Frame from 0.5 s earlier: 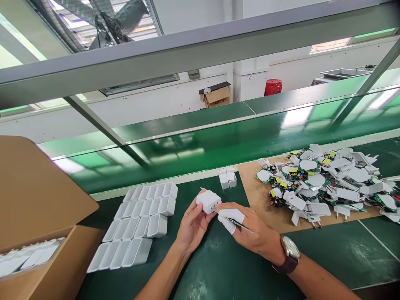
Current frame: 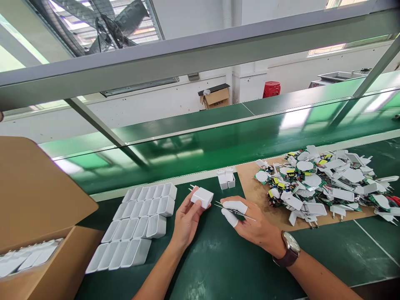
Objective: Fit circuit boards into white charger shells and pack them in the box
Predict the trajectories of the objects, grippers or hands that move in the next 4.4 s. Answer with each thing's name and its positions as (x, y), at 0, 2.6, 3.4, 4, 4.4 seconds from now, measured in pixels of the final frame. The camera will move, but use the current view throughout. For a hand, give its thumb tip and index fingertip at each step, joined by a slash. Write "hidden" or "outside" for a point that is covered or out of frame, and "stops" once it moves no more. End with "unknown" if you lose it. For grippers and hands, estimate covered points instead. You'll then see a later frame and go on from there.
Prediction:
assembled white charger: (202, 197) (215, 182) stops
metal tweezers: (234, 212) (261, 207) stops
circuit board with plug cap: hidden hidden (248, 194) (227, 218) (227, 217)
right hand: (228, 211)/(222, 209) (251, 168)/(246, 169) (255, 194)/(253, 195) (239, 225)/(234, 222) (238, 224)/(227, 213)

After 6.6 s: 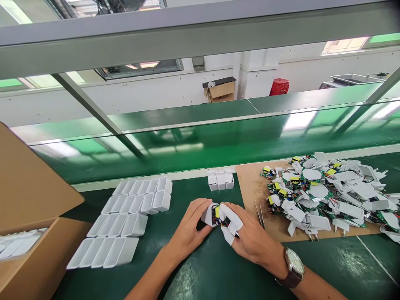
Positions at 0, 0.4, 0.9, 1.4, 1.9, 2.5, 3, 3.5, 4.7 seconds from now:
white charger shell: (209, 214) (208, 215) (211, 217) (211, 222) (203, 221) (209, 217) (211, 217) (211, 220) (213, 222)
circuit board with plug cap: (218, 214) (217, 214) (218, 216) (212, 217) (204, 217) (209, 216) (211, 216) (212, 215) (214, 220)
left hand: (211, 220)/(213, 202) (211, 221)/(212, 202) (214, 224)/(216, 204) (207, 220)/(211, 198) (210, 231)/(198, 189) (207, 220)/(204, 198) (208, 220)/(204, 199) (216, 227)/(204, 203) (211, 230)/(213, 221)
right hand: (231, 228)/(221, 205) (229, 226)/(221, 203) (225, 229)/(218, 206) (222, 226)/(210, 213) (219, 221)/(204, 215) (219, 222)/(207, 211) (218, 223)/(209, 212) (218, 212)/(210, 217) (214, 237)/(215, 198)

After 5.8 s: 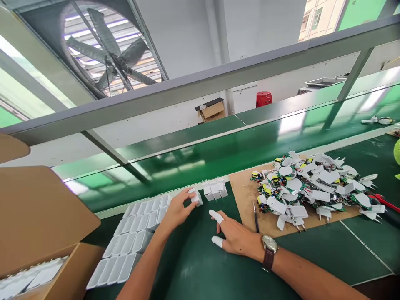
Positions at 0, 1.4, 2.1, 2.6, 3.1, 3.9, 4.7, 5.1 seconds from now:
white charger shell: (162, 216) (198, 220) (196, 222) (197, 220) (196, 219) (200, 221) (202, 225) (202, 224)
circuit board with plug cap: hidden (254, 181) (217, 222) (213, 223) (217, 227) (206, 216) (205, 221) (205, 220)
left hand: (196, 203)/(196, 197) (201, 227)/(200, 222) (199, 225)/(198, 216) (200, 223)/(199, 208) (199, 226)/(195, 203) (202, 229)/(198, 208) (203, 227)/(203, 209) (203, 227)/(203, 210)
right hand: (217, 242)/(210, 213) (254, 182)/(254, 178) (219, 229)/(219, 214) (224, 224)/(215, 213) (230, 229)/(213, 215) (219, 223)/(208, 207) (219, 229)/(204, 209) (219, 228)/(204, 208)

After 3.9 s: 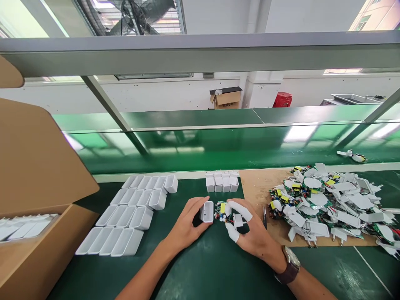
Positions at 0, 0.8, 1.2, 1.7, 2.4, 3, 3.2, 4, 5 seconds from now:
white charger shell: (207, 212) (210, 216) (209, 215) (210, 217) (213, 218) (215, 218) (214, 219) (210, 220) (214, 216)
circuit board with plug cap: (222, 211) (219, 215) (219, 214) (219, 215) (209, 216) (212, 216) (211, 217) (206, 220) (215, 211)
left hand: (209, 220)/(210, 198) (211, 219)/(216, 201) (211, 219)/(216, 202) (212, 221)/(217, 203) (206, 221)/(205, 195) (212, 227)/(203, 195) (211, 224)/(207, 199) (211, 224)/(208, 202) (214, 230)/(206, 200)
right hand: (233, 221)/(228, 203) (231, 227)/(223, 203) (230, 225)/(222, 202) (227, 226)/(221, 202) (219, 226)/(208, 217) (226, 226)/(214, 219) (223, 226)/(214, 219) (220, 227)/(210, 216) (216, 223)/(219, 215)

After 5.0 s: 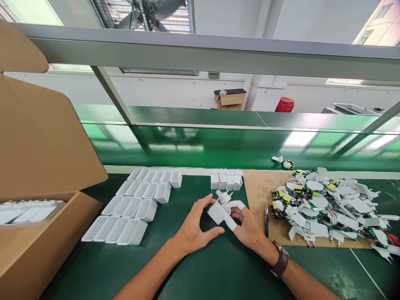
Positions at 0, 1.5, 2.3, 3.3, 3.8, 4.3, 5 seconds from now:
white charger shell: (217, 212) (213, 222) (215, 219) (206, 182) stops
circuit board with plug cap: (220, 207) (220, 220) (221, 217) hidden hidden hidden hidden
circuit board with plug cap: (287, 164) (287, 164) (287, 164) (287, 164) (264, 165) (319, 153) (240, 215)
left hand: (219, 225)/(212, 196) (221, 234)/(224, 226) (221, 230)/(226, 226) (227, 158)/(221, 157) (240, 170)/(244, 162) (247, 144)/(236, 141) (181, 181)/(181, 183)
right hand: (221, 218)/(224, 211) (217, 237)/(220, 199) (219, 237)/(220, 199) (217, 242)/(218, 236) (209, 231)/(212, 230) (238, 216)/(241, 194) (227, 226)/(224, 203)

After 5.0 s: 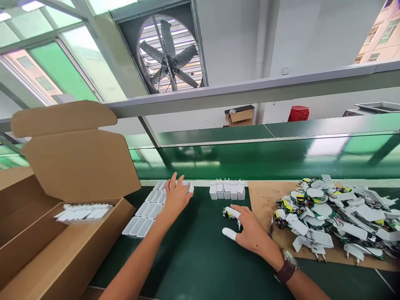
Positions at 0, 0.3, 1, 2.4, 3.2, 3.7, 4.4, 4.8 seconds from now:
white charger shell: (189, 189) (197, 198) (214, 214) (218, 218) (218, 218) (223, 217) stops
circuit board with plug cap: (230, 214) (230, 212) (228, 213) (222, 205) (220, 205) (216, 205) (218, 208) (219, 207)
left hand: (190, 191)/(190, 192) (198, 200)/(197, 204) (216, 222)/(215, 196) (221, 221)/(222, 204) (221, 222)/(222, 204) (220, 219)/(223, 202) (223, 225)/(211, 192) (219, 219)/(215, 195)
right hand: (228, 231)/(226, 210) (238, 222)/(230, 208) (239, 225)/(230, 210) (232, 224)/(225, 205) stops

